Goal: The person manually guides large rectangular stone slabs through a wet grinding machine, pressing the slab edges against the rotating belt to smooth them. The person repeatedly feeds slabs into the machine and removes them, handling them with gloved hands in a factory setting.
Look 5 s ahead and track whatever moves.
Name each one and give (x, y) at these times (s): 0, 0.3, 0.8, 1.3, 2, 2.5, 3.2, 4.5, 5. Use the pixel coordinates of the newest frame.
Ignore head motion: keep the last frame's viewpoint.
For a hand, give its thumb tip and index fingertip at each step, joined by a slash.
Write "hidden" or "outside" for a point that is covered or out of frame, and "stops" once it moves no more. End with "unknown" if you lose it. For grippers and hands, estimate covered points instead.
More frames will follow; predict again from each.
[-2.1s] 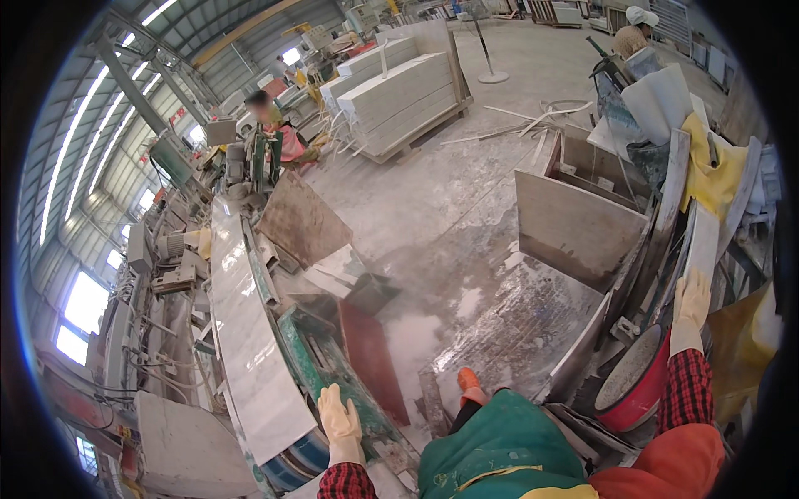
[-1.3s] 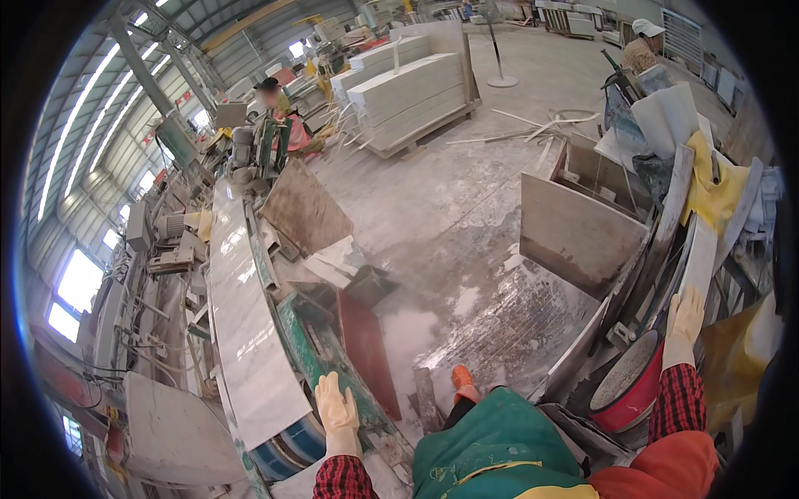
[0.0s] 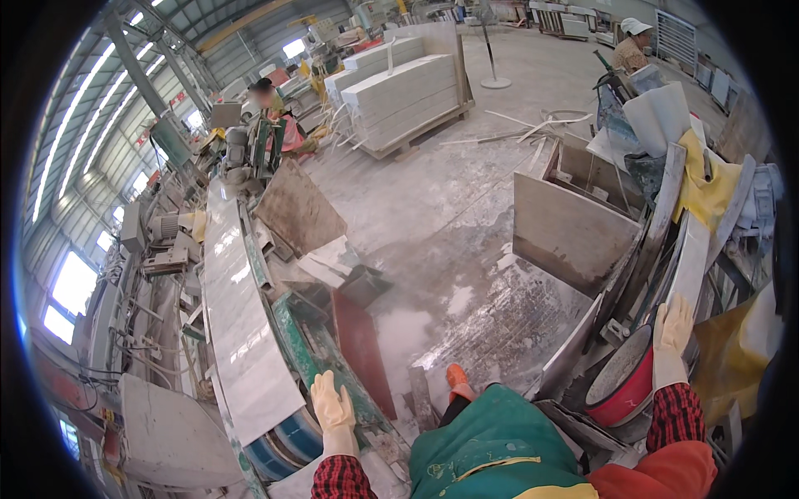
white rectangular stone slab: (689, 262) (688, 263) (688, 267) (689, 268) (556, 248) (295, 423) (281, 430) (278, 425) (272, 430)
left hand: (341, 389)/(329, 373) (341, 390)/(329, 374) (341, 390)/(328, 374) (345, 389)/(332, 373) (354, 358)/(343, 345) (303, 417)/(302, 404) (278, 434)/(289, 433) (279, 442)/(294, 451) (346, 393)/(337, 374)
right hand: (666, 307)/(680, 294) (664, 311)/(677, 299) (660, 318)/(674, 304) (661, 309)/(681, 301) (566, 298)/(574, 254) (360, 430)/(324, 410) (644, 280)/(646, 264) (676, 276)/(686, 263) (675, 275)/(679, 274)

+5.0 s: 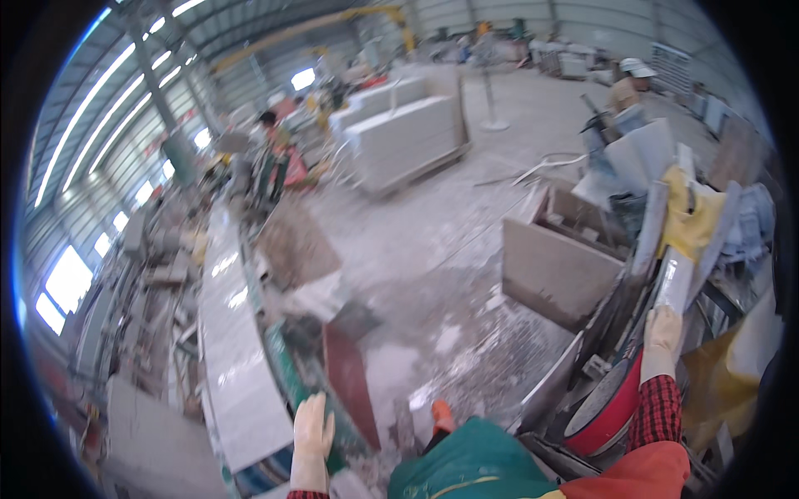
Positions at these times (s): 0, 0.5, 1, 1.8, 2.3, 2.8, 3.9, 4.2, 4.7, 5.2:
white rectangular stone slab: (674, 286) (676, 287) (677, 294) (677, 297) (677, 299) (675, 301) (674, 306) (673, 309) stops
right hand: (656, 311)/(660, 310) (652, 313)/(663, 303) (650, 313)/(660, 307) (646, 323)/(659, 314) (645, 328)/(657, 318) (644, 333)/(654, 325) (637, 346)/(650, 336) (635, 351)/(648, 339) (630, 357)/(643, 346) (630, 357)/(659, 335)

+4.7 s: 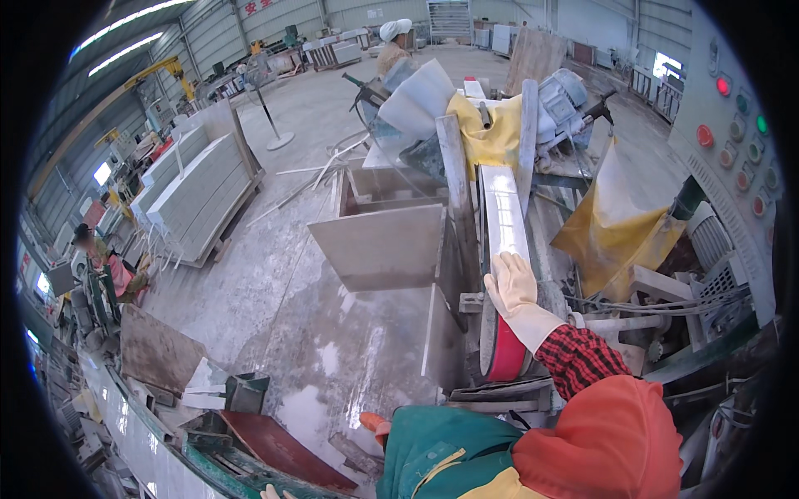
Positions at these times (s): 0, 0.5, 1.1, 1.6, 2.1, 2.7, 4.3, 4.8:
white rectangular stone slab: (504, 218) (498, 221) (392, 246) outside outside outside outside outside
right hand: (491, 277)/(498, 262) (492, 277)/(509, 242) (431, 269)/(427, 236) (287, 491)/(249, 498) (372, 325)/(349, 308) (487, 243)/(490, 225) unknown

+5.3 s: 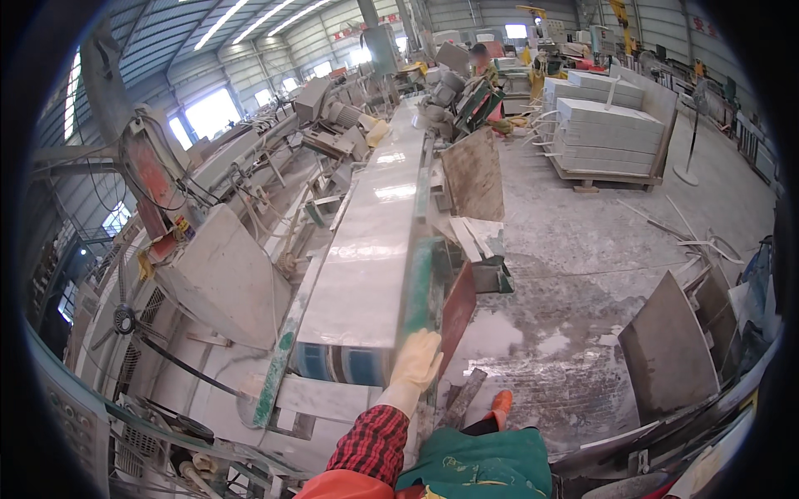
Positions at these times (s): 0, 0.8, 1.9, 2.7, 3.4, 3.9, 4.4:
right hand: (710, 447)/(725, 441) (704, 452)/(714, 451) (691, 466)/(705, 462) (685, 470)/(700, 466) (676, 476)/(695, 471) (670, 478)/(691, 472) (667, 479)/(684, 476)

